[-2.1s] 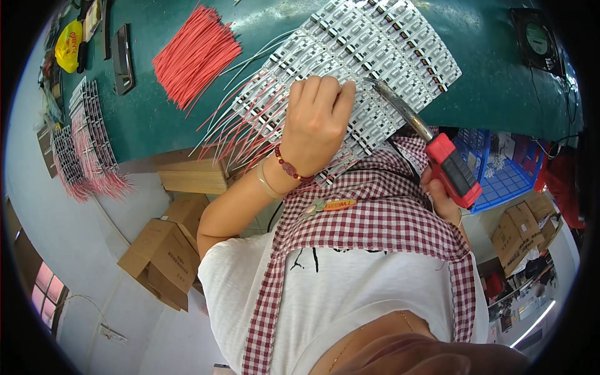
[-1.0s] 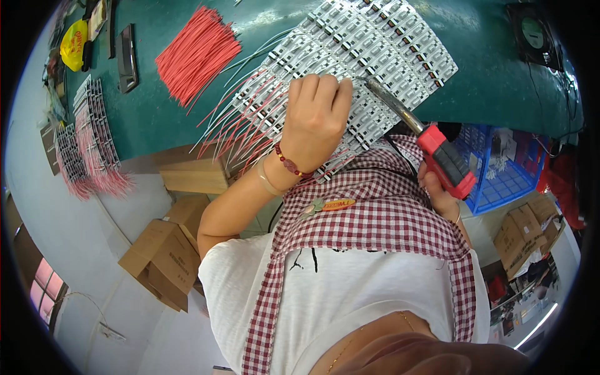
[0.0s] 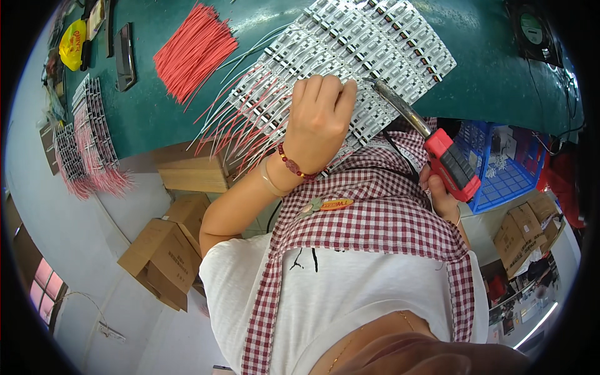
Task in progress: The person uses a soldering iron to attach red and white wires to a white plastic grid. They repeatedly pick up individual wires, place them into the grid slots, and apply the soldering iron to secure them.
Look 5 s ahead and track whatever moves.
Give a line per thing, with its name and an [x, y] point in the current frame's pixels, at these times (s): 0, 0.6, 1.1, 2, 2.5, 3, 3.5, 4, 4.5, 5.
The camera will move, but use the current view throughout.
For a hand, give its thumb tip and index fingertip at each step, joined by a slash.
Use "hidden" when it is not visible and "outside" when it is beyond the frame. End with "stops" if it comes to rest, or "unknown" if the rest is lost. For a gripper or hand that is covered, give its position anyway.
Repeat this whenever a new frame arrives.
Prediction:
red soldering gun: [442, 151] [450, 155] [441, 156] [445, 161] [455, 167] [446, 167] [452, 169] [441, 168] [450, 172] [443, 176]
small bunch of white wires: [359, 82] [356, 83] [364, 89] [368, 94] [366, 95] [374, 100] [371, 99] [373, 103] [373, 102] [379, 109]
left hand: [342, 103]/[354, 84] [340, 100]/[350, 83] [346, 108]/[359, 88] [350, 113]/[364, 95] [349, 111]/[361, 96] [356, 115]/[369, 104] [356, 111]/[367, 103] [358, 116]/[368, 103] [357, 115]/[369, 104] [361, 120]/[373, 110]
right hand: [422, 176]/[422, 170] [429, 180]/[425, 175] [423, 181]/[424, 173] [426, 183]/[425, 177] [436, 192]/[430, 182] [428, 191]/[425, 184] [434, 193]/[429, 186] [423, 187]/[425, 178] [433, 196]/[429, 186] [426, 194]/[427, 186]

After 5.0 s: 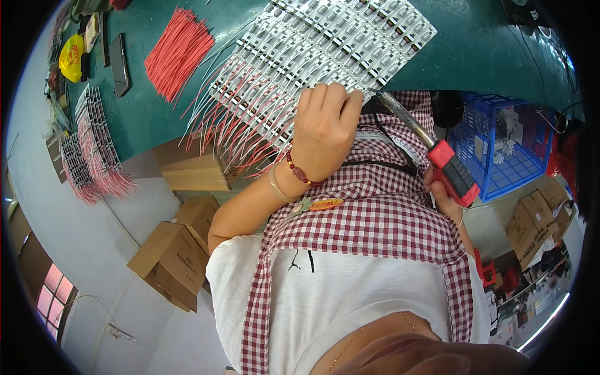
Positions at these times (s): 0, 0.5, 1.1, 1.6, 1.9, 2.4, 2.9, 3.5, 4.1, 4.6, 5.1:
red soldering gun: [444, 161] [447, 162] [465, 144] [511, 105] [541, 130] hidden hidden hidden hidden hidden [555, 61]
small bunch of red wires: hidden hidden hidden hidden hidden hidden [169, 35] outside outside outside outside
left hand: [348, 106]/[359, 93] [347, 102]/[355, 94] [347, 95]/[348, 92] outside outside [168, 40]/[168, 31] [166, 33]/[165, 32] outside outside outside outside
right hand: [427, 181]/[428, 172] [426, 181]/[429, 171] [451, 173]/[440, 144] [503, 136]/[487, 105] [534, 152]/[525, 120] unknown

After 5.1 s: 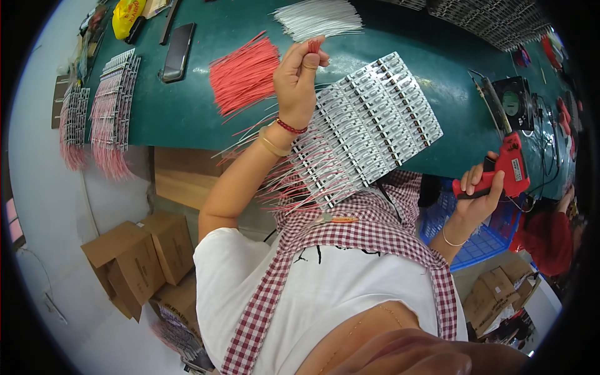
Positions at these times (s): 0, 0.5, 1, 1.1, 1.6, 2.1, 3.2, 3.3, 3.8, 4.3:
red soldering gun: [510, 157] [500, 162] [412, 130] [411, 132] [409, 139] [408, 139] [419, 141] [416, 142] [417, 147] [422, 150]
small bunch of red wires: [314, 48] [321, 68] [339, 95] [339, 95] [339, 94] [339, 94] [344, 97] [344, 99] [344, 100] [348, 105]
left hand: [317, 53]/[322, 41] [318, 76]/[320, 68] [325, 100]/[337, 89] [324, 101]/[336, 90] [325, 101]/[335, 90] [325, 100]/[335, 91] [330, 104]/[339, 94] [331, 106]/[340, 96] [333, 107]/[340, 96] [335, 112]/[344, 102]
right hand: [504, 174]/[490, 151] [494, 179]/[479, 155] [407, 154]/[402, 151] [403, 157]/[400, 161] [396, 168]/[397, 164] [397, 168]/[400, 160] [409, 165]/[408, 152] [406, 167]/[405, 158] [404, 171]/[405, 160] [411, 174]/[409, 161]

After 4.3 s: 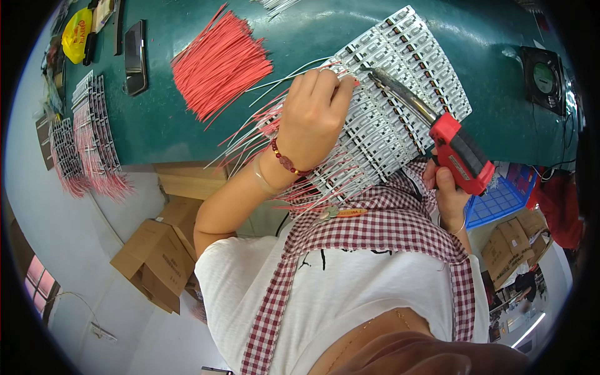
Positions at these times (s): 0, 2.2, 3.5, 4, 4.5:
red soldering gun: [450, 137] [442, 147] [443, 156] [453, 163] [448, 163]
small bunch of red wires: [355, 83] [362, 91] [367, 99] [370, 100] [374, 106]
left hand: [339, 94]/[349, 81] [344, 103]/[357, 89] [353, 112]/[362, 98] [355, 115]/[364, 100] [365, 118]/[364, 109]
right hand: [437, 169]/[434, 147] [429, 177]/[428, 162] [430, 185]/[429, 166] [438, 191]/[433, 178] [435, 191]/[431, 181]

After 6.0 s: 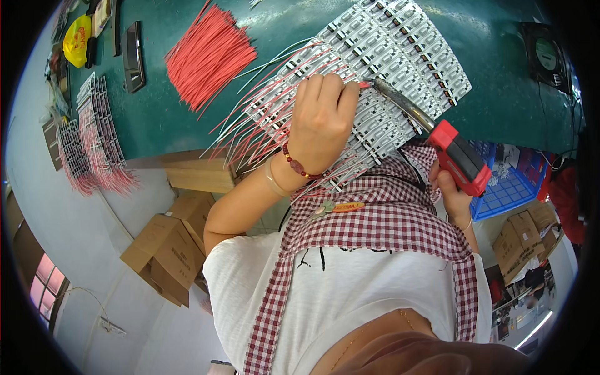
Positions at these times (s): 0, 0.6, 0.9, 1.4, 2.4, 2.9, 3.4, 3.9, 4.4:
red soldering gun: [447, 142] [452, 145] [451, 144] [456, 147] [447, 150] [447, 150] [460, 157] [452, 159] [458, 165]
small bunch of red wires: [363, 85] [363, 88] [363, 89] [363, 88] [368, 93] [367, 93] [366, 94] [374, 101] [374, 101]
left hand: [344, 98]/[354, 86] [348, 100]/[354, 87] [343, 97]/[356, 86] [348, 96]/[354, 87] [353, 103]/[363, 95] [352, 101]/[363, 95] [354, 99]/[356, 96] [357, 111]/[368, 103] [362, 108]/[366, 105]
right hand: [436, 173]/[435, 157] [440, 177]/[440, 151] [435, 173]/[433, 164] [443, 179]/[441, 153] [434, 177]/[432, 171] [433, 177]/[433, 169] [448, 186]/[441, 178] [440, 184]/[435, 180] [441, 190]/[438, 180]

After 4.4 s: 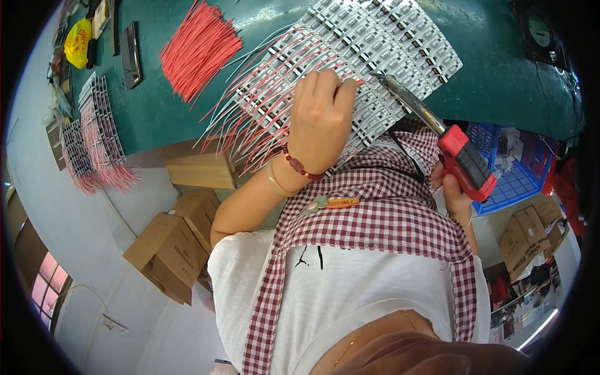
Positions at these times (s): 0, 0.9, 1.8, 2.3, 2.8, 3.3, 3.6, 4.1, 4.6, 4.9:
red soldering gun: [456, 148] [447, 152] [449, 157] [455, 161] [452, 160] [451, 161] [450, 160] [448, 160] [454, 164] [456, 167]
small bunch of red wires: [360, 82] [367, 90] [373, 96] stops
left hand: [349, 90]/[352, 86] [353, 100]/[361, 91] [359, 107]/[368, 99] [360, 107]/[365, 101] [365, 108]/[364, 103] [361, 107]/[366, 100] stops
right hand: [439, 175]/[436, 166] [433, 178]/[432, 167] [436, 182]/[434, 172] [441, 185]/[436, 176] [436, 183]/[434, 173] [437, 184]/[434, 176] [434, 182]/[433, 175] [430, 182]/[432, 173] [437, 185]/[435, 177] [440, 189]/[435, 179]

